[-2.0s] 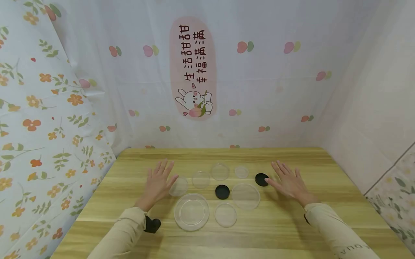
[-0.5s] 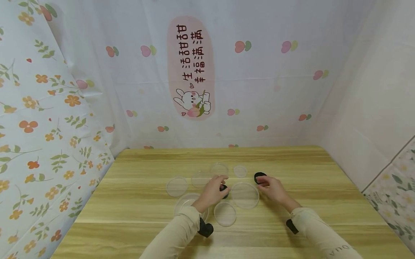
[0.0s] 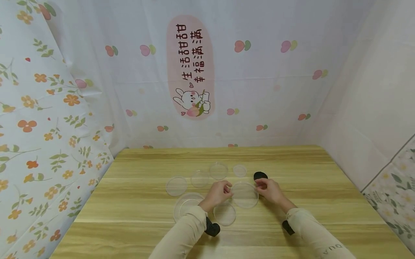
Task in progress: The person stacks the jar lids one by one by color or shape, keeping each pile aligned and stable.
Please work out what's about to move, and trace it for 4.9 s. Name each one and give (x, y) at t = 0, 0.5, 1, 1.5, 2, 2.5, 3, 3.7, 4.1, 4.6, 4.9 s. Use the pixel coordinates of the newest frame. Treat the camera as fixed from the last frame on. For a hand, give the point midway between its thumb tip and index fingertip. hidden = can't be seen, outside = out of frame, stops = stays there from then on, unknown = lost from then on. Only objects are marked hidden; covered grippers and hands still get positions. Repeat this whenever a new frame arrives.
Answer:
large clear plastic lid: (244, 195) (244, 194) (244, 194) (246, 195) (249, 195) (250, 194) (247, 188) (232, 182) (219, 184) (207, 189) (200, 195)
left hand: (234, 191) (234, 190) (234, 189) (235, 190) (238, 191) (240, 188) (236, 183) (221, 177) (208, 180) (195, 185) (189, 190)
right hand: (257, 186) (258, 189) (257, 189) (259, 190) (262, 191) (264, 188) (260, 182) (244, 175) (232, 177) (220, 182) (212, 186)

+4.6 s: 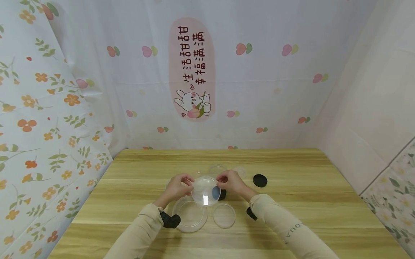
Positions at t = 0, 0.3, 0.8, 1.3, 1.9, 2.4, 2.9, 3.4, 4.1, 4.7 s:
large clear plastic lid: (206, 191) (199, 197) (193, 206) (190, 209) stops
left hand: (195, 186) (188, 192) (183, 200) (180, 203) (180, 204) (180, 205) (182, 204) (182, 200) (180, 187) (172, 181)
right hand: (220, 184) (212, 188) (205, 195) (203, 200) (202, 200) (203, 200) (204, 199) (206, 197) (208, 187) (194, 178)

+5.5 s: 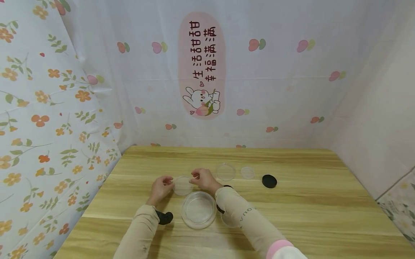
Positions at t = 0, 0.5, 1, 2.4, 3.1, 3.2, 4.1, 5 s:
medium frosted plastic lid: (183, 186) (182, 186) (179, 187) (181, 182) (194, 185) (196, 186) (201, 200) (200, 205)
left hand: (174, 183) (175, 185) (169, 188) (173, 182) (184, 184) (186, 184) (193, 192) (193, 198)
right hand: (192, 178) (190, 181) (188, 183) (191, 175) (204, 178) (206, 179) (210, 190) (210, 196)

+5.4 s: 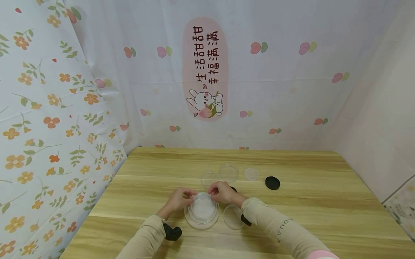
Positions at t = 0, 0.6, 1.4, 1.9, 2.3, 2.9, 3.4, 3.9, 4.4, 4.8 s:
left hand: (197, 199) (197, 199) (197, 199) (200, 197) (210, 188) (222, 178) (223, 171) (226, 172) stops
right hand: (212, 197) (213, 197) (214, 198) (221, 196) (226, 191) (240, 178) (243, 170) (240, 171) stops

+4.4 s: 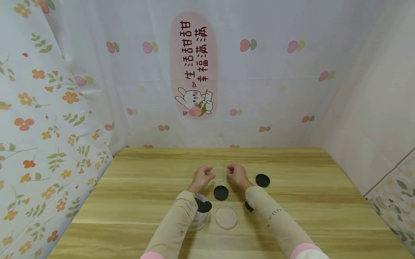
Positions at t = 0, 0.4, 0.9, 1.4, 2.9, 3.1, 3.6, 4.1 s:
right hand: (229, 170) (230, 172) (231, 174) (233, 175) (234, 177) (234, 174) (235, 170) (234, 171)

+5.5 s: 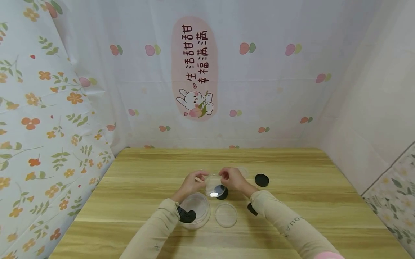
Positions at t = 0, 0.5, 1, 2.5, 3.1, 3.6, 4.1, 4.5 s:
small transparent lid: (213, 185) (207, 189) (201, 195) (194, 202) stops
left hand: (208, 180) (203, 181) (197, 187) (190, 195) stops
right hand: (224, 179) (216, 181) (209, 186) (202, 196) (202, 197) (201, 197) (202, 197) (205, 195)

